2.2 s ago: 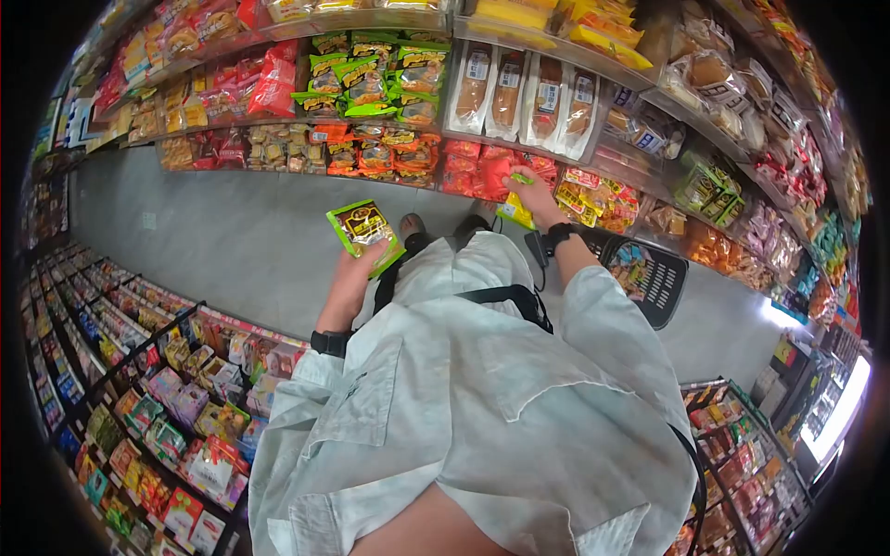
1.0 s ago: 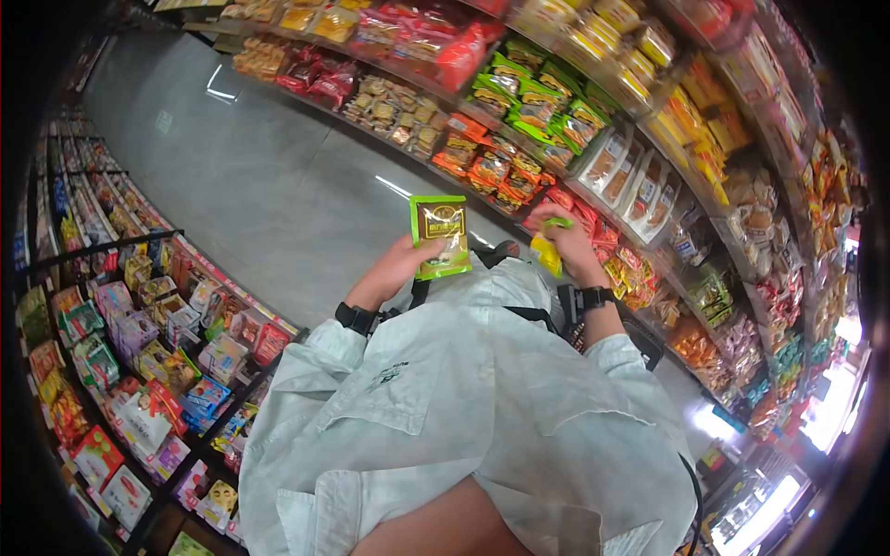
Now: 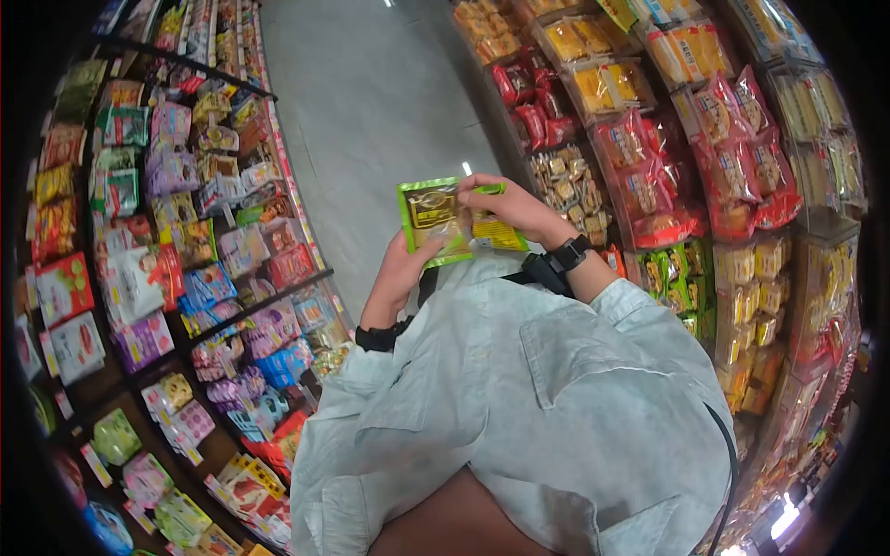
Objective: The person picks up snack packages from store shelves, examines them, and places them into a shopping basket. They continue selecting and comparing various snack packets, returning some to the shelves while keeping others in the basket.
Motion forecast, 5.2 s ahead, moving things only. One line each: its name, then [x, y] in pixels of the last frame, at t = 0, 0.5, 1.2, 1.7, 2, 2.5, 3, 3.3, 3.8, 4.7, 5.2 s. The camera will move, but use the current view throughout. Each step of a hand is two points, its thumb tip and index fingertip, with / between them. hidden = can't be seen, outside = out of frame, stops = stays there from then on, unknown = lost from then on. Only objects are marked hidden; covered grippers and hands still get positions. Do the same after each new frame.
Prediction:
green and brown snack packet: [432, 218] [487, 108] [472, 172] [505, 242] [500, 361] [520, 450] [602, 480] [628, 479] [655, 468] [650, 483] [654, 474]
green and brown snack packet: [495, 227] [483, 126] [498, 169] [491, 273] [481, 380] [498, 451] [582, 484] [605, 482] [648, 486] stops
left hand: [440, 239]/[439, 222] [507, 133]/[505, 95] [480, 149]/[496, 158] [499, 272]/[513, 268] [484, 398]/[499, 395] [511, 479]/[521, 477] [598, 502]/[606, 497] [629, 500]/[634, 493] [662, 491]/[667, 482] [655, 502]/[661, 489] [658, 489]/[657, 483]
right hand: [466, 196]/[457, 194] [491, 77]/[519, 67] [484, 167]/[518, 174] [486, 291]/[506, 293] [469, 414]/[493, 411] [506, 480]/[511, 469] [583, 504]/[585, 500] [612, 507]/[615, 502] [648, 507]/[652, 506] [652, 504]/[651, 498] [643, 504]/[644, 502]

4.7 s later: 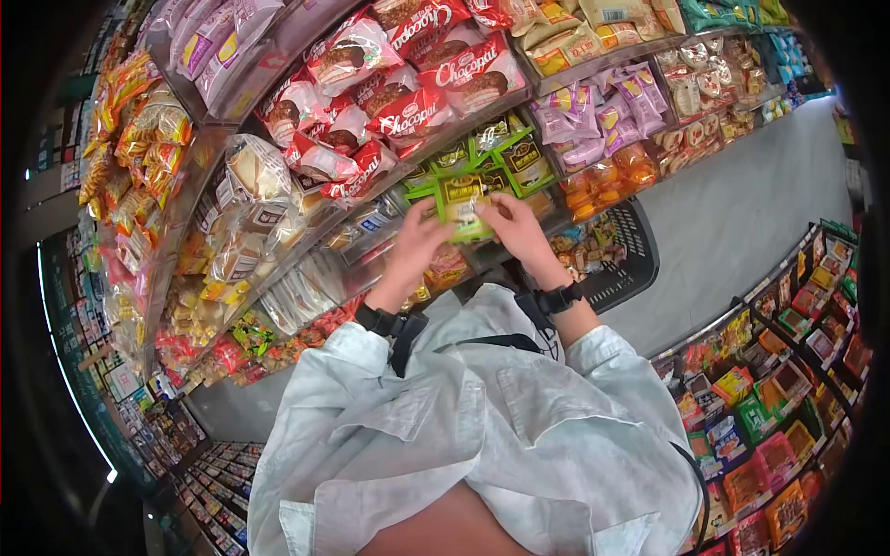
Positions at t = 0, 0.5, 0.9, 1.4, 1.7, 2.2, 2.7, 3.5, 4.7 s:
green and brown snack packet: [464, 204] [436, 212] [436, 212] [436, 212] [436, 212] [436, 212] [436, 212] hidden hidden
left hand: [451, 226]/[438, 203] [400, 255]/[406, 244] [369, 309]/[373, 301] [399, 391]/[397, 388] [409, 381]/[410, 385] [481, 391]/[480, 386] [494, 370]/[492, 371] [573, 354]/[555, 350] [566, 348]/[554, 346]
right hand: [479, 210]/[481, 202] [517, 204]/[520, 193] [538, 288]/[538, 286] [529, 422]/[527, 423] [538, 423]/[537, 420] [574, 443]/[572, 447] [626, 425]/[624, 425] [609, 245]/[610, 243] [554, 250]/[556, 236]

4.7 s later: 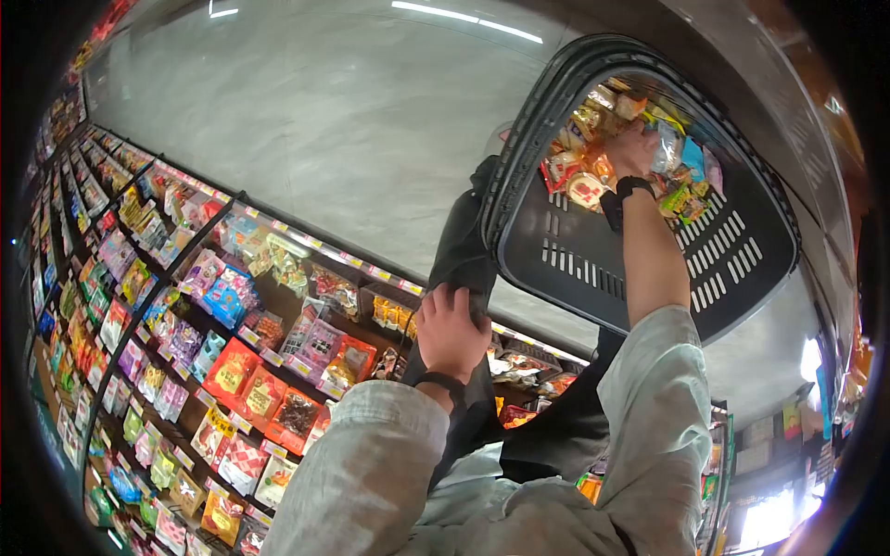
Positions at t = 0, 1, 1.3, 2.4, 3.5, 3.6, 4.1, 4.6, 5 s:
bunch of red-edged biscuit packets: hidden hidden hidden hidden [589, 121] [590, 123] [620, 141] [666, 350] outside
clear biscuit packet with yellow label: hidden hidden hidden hidden hidden hidden hidden [702, 293] outside
left hand: [479, 315]/[464, 291] [478, 311]/[461, 285] [480, 317]/[463, 291] [479, 314]/[463, 289] [475, 308]/[460, 283] [476, 310]/[460, 284] [482, 312]/[466, 286] [470, 296]/[458, 277] [418, 369]/[420, 341]
right hand: [611, 135]/[635, 126] [568, 124]/[578, 109] [559, 129]/[573, 103] [583, 134]/[593, 89] [572, 140]/[603, 109] [574, 138]/[605, 112] [600, 150]/[631, 134] [626, 382]/[669, 322] outside

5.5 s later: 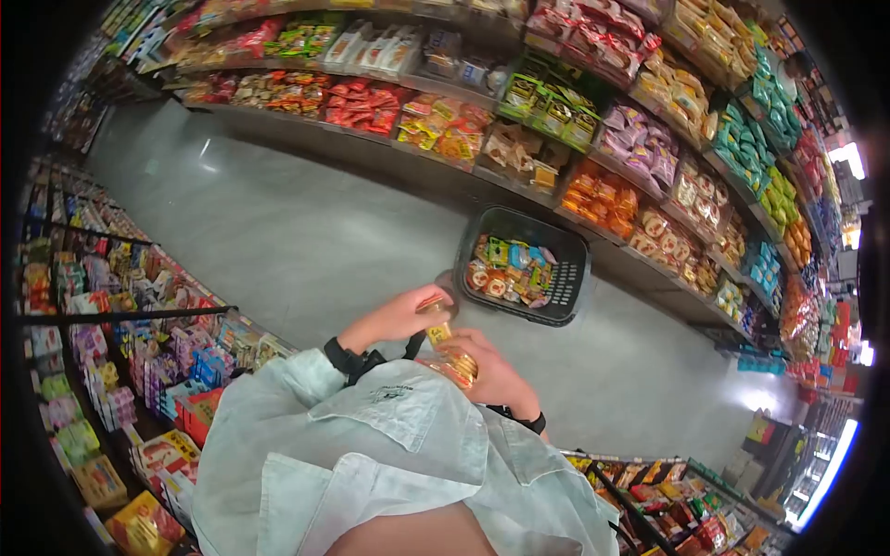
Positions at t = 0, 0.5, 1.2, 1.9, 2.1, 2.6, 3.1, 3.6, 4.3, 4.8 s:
bunch of red-edged biscuit packets: [458, 367] [379, 350] [226, 235] [190, 134] [202, 114] [206, 124] [211, 186] [246, 327] [460, 455] [623, 451]
clear biscuit packet with yellow label: [437, 325] [359, 316] [240, 243] [194, 160] [205, 136] [216, 133] [232, 177] [275, 303] [470, 423] [607, 423]
left hand: [446, 313]/[449, 303] [343, 304]/[343, 296] [222, 251]/[224, 245] [184, 157]/[184, 159] [192, 132]/[193, 133] [202, 127]/[208, 125] [216, 168]/[225, 165] [254, 288]/[266, 278] [476, 417]/[488, 411] [619, 423]/[620, 413]
right hand: [447, 389]/[444, 345] [374, 380]/[366, 328] [225, 257]/[222, 227] [186, 143]/[190, 131] [195, 125]/[204, 110] [193, 131]/[215, 118] [196, 185]/[223, 180] [234, 314]/[263, 329] [449, 440]/[472, 453] [614, 449]/[627, 443]

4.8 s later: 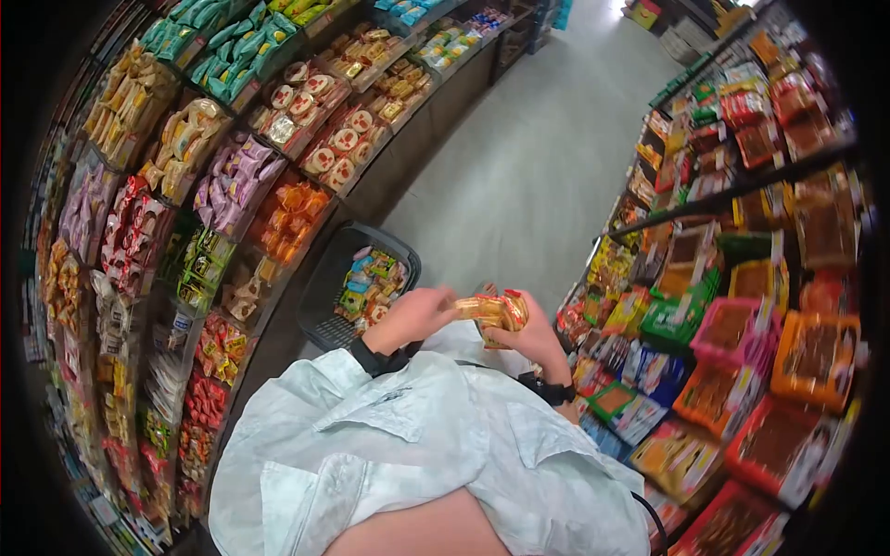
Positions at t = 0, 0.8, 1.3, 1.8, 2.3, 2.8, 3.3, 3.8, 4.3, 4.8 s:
bunch of red-edged biscuit packets: [505, 313] [515, 85] [473, 14] outside outside [443, 1] outside outside outside outside
clear biscuit packet with yellow label: [476, 307] [369, 77] stops
clear biscuit packet with yellow label: hidden hidden hidden outside outside [410, 10] [390, 28] [399, 17] [388, 18] [388, 18]
clear biscuit packet with yellow label: hidden hidden hidden hidden hidden hidden hidden hidden [419, 17] [390, 41]
left hand: [457, 316]/[452, 306] [365, 71]/[357, 68] [366, 60]/[353, 51] outside/[427, 3] outside [400, 19]/[402, 22] [389, 34]/[385, 40] [407, 17]/[397, 24] [408, 2]/[402, 7] [390, 32]/[379, 41]
right hand: [487, 334]/[501, 299] [503, 93]/[512, 84] [466, 18]/[469, 15] outside outside [440, 6]/[437, 3] outside outside outside [439, 3]/[435, 1]

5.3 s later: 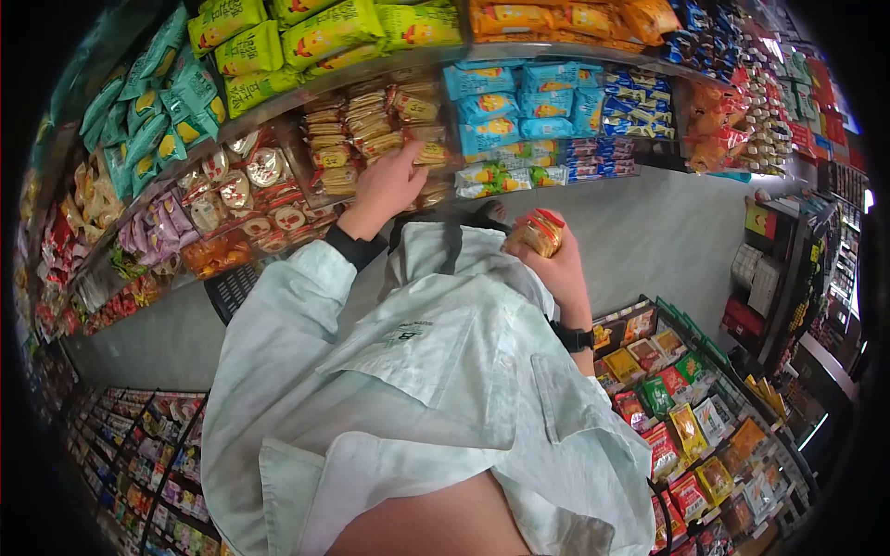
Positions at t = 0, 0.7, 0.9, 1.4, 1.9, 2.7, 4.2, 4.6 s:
bunch of red-edged biscuit packets: [537, 234] [597, 222] [595, 215] [572, 248] [566, 240] [621, 225] [553, 281] [440, 147]
clear biscuit packet with yellow label: hidden [511, 204] [428, 173] [399, 101] [396, 102] [393, 82] hidden hidden
left hand: [426, 172]/[422, 144] [502, 228]/[488, 205] [427, 192]/[411, 175] [404, 123]/[403, 96] [413, 145]/[412, 111] [411, 113]/[401, 83] [551, 301]/[555, 262] [443, 170]/[421, 143]
right hand: [518, 247]/[529, 219] [581, 238]/[575, 206] [575, 232]/[573, 201] [541, 252]/[554, 229] [539, 245]/[551, 220] [601, 229]/[607, 205] [545, 304]/[555, 256] [558, 278]/[566, 246]

